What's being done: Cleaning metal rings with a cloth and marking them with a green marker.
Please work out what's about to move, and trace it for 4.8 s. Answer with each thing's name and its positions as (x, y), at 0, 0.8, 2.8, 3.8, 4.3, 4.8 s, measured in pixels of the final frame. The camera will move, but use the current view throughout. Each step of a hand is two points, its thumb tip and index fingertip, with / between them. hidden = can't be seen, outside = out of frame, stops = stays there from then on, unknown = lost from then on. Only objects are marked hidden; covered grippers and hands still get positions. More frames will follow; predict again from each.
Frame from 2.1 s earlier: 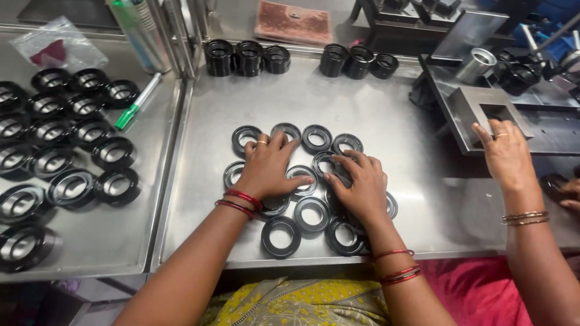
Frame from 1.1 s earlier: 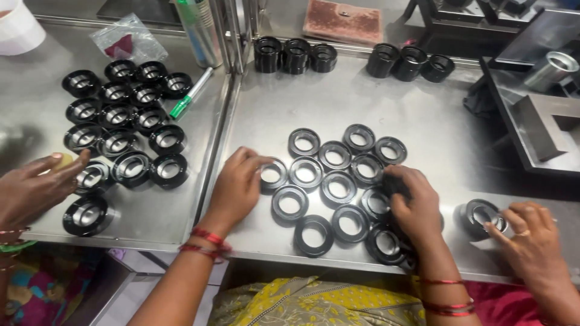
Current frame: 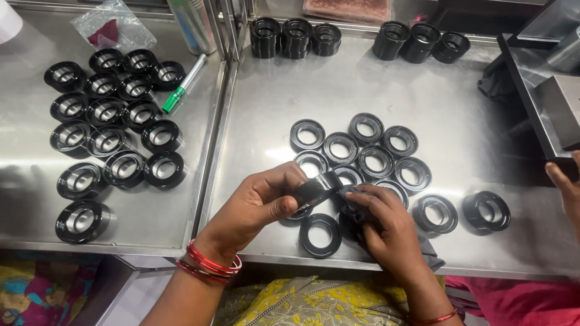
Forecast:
dark grey cloth: (355, 222) (367, 266) (360, 255) (395, 260) (366, 290) (376, 224)
black metal ring: (316, 190) (363, 216) (377, 220) (392, 212) (380, 230) (394, 217)
left hand: (294, 202)/(303, 204) (359, 260)/(358, 232) (385, 268)/(362, 247) (380, 215)/(400, 195) (428, 278)/(404, 203) (422, 242)/(390, 190)
right hand: (369, 222)/(350, 195) (358, 207)/(341, 205) outside outside/(569, 113) (561, 129)/outside (353, 202)/(390, 152)

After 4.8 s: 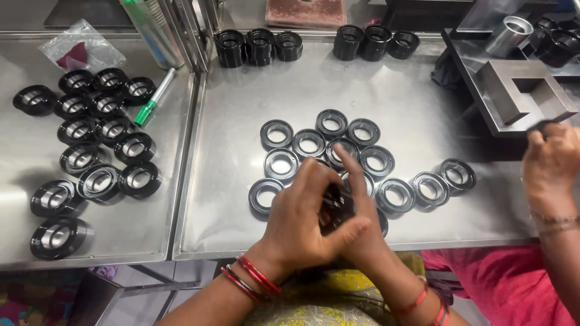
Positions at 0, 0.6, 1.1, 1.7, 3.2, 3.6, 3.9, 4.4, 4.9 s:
dark grey cloth: (339, 217) (370, 184) (358, 200) (319, 224) (349, 222) (358, 220) (332, 221) (369, 257) (359, 248)
black metal ring: (333, 204) (219, 171) (238, 121) stops
black metal ring: (266, 197) (266, 197) (267, 203) (304, 219) (340, 228) (338, 224) (316, 227) (351, 214) (325, 206)
left hand: (367, 226)/(340, 182) (247, 177)/(225, 164) (253, 203)/(255, 183) (333, 243)/(332, 226) (344, 266)/(319, 247) (341, 255)/(318, 245) (336, 245)/(335, 226) (332, 236)/(334, 228) (310, 192)/(326, 170)
right hand: (313, 199)/(337, 147) (435, 164)/(454, 134) (363, 194)/(384, 146) (311, 228)/(301, 203) (332, 223)/(320, 195) (332, 219)/(320, 189) (323, 236)/(319, 197) (365, 243)/(358, 220) (338, 249)/(343, 221)

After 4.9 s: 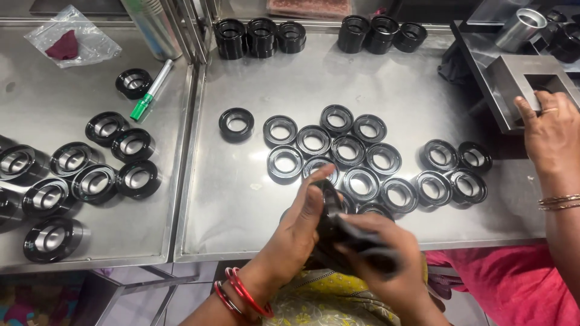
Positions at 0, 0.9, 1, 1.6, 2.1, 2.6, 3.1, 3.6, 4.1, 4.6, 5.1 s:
dark grey cloth: (362, 249) (325, 199) (328, 207) (333, 213) (352, 215) (358, 218) (361, 214) (360, 255) (338, 263) (336, 265) (356, 222)
black metal ring: (327, 208) (291, 191) (260, 185) (231, 156) stops
black metal ring: (285, 164) (285, 164) (285, 164) (281, 176) (345, 214) (347, 218) (347, 216) (342, 203) (342, 215) (338, 208) (340, 184)
left hand: (311, 194)/(327, 168) (305, 181)/(294, 175) (284, 184)/(263, 172) (284, 192)/(276, 179) (339, 249)/(327, 235) (343, 258)/(324, 239) (346, 254)/(330, 239) (317, 214)/(337, 199) (343, 237)/(344, 213) (340, 229)/(339, 215) (334, 215)/(328, 207)
right hand: (341, 250)/(345, 221) (331, 194)/(335, 143) (339, 204)/(341, 158) (356, 211)/(355, 172) (334, 213)/(321, 189) (344, 220)/(326, 185) (343, 218)/(329, 188) (359, 232)/(356, 208) (349, 230)/(338, 200) (342, 229)/(331, 222) (355, 203)/(353, 179)

